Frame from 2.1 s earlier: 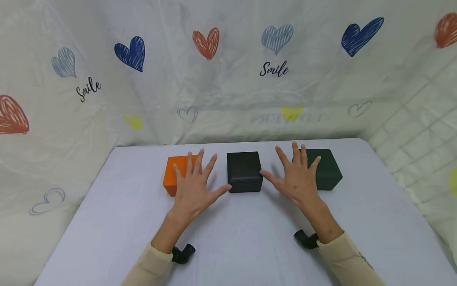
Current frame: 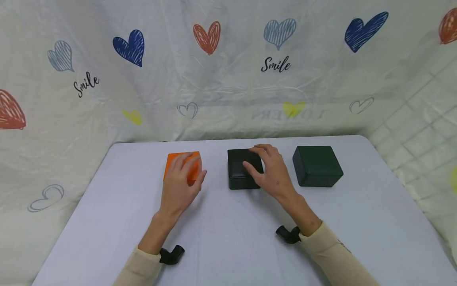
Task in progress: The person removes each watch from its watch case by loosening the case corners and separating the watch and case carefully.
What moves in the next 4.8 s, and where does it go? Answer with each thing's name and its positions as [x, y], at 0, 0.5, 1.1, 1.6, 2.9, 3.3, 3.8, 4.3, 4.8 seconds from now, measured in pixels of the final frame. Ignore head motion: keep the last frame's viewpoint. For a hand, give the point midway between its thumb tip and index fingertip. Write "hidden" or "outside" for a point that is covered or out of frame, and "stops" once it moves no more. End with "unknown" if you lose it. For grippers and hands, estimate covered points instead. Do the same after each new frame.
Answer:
left hand: [207, 165] [201, 166] [192, 167] unknown
right hand: [253, 158] [247, 160] [238, 162] [230, 166] [211, 169] [206, 169] [201, 169] [197, 170] [196, 169]

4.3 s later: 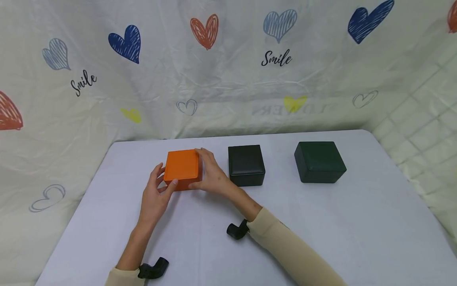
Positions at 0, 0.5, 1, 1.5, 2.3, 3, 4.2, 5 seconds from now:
left hand: [175, 172] [175, 172] [175, 172] [174, 175] [175, 177] [173, 177] [177, 182] [177, 181]
right hand: [197, 168] [196, 167] [196, 167] [196, 167] [197, 166] [196, 162] [194, 155] [194, 149]

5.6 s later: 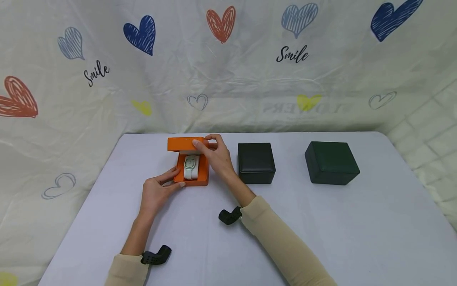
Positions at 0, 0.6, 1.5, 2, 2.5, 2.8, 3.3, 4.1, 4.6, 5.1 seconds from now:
right hand: [205, 140] [206, 138] [206, 136] [207, 134] [207, 135] [208, 141] [201, 155] [195, 164] stops

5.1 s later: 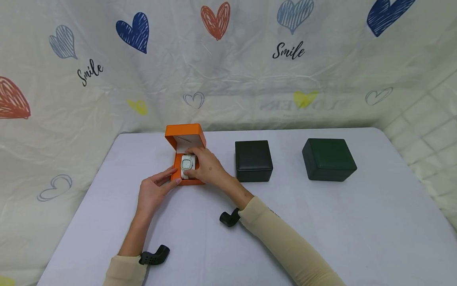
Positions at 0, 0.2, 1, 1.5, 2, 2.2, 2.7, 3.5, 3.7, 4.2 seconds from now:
left hand: [184, 175] [184, 174] [184, 175] [184, 175] [184, 174] [184, 174] [181, 174] [185, 157] stops
right hand: [190, 163] [190, 163] [190, 163] [190, 161] [191, 157] [192, 156] [193, 156] stops

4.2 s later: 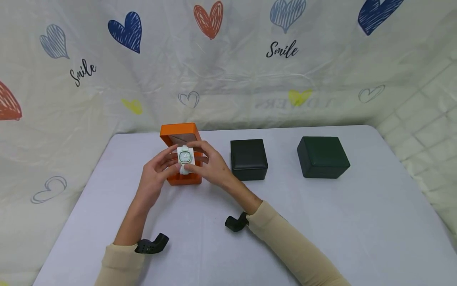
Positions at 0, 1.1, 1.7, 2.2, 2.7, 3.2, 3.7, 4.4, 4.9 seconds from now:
pale green wristwatch: [185, 158] [185, 159] [185, 161] [185, 164] [187, 168] [185, 166] [186, 164] [189, 164] [190, 164]
white watch cushion: [187, 160] [187, 161] [186, 164] [185, 167] stops
left hand: [183, 155] [185, 157] [184, 160] [185, 163] [187, 167] [184, 166] [185, 165] [190, 165] [190, 165]
right hand: [191, 156] [190, 161] [190, 163] [188, 166] [189, 170] [190, 169] [189, 168] stops

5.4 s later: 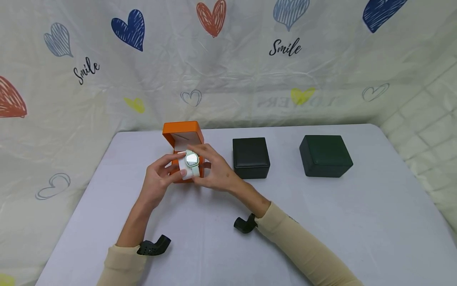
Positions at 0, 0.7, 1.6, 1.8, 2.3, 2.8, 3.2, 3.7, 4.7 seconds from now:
pale green wristwatch: [192, 161] [192, 162] [194, 161] [192, 160] [191, 161] [193, 160] [193, 161] [193, 166] [187, 175]
white watch cushion: [187, 165] [187, 167] [187, 167] [186, 167] [179, 173] [179, 175] [179, 176] [177, 184] [171, 193]
left hand: [192, 164] [190, 164] [191, 163] [190, 162] [189, 167] [191, 169] [195, 168] [194, 171] [188, 180]
right hand: [195, 162] [196, 162] [196, 157] [195, 157] [194, 157] [196, 156] [198, 157] [198, 161] [195, 174]

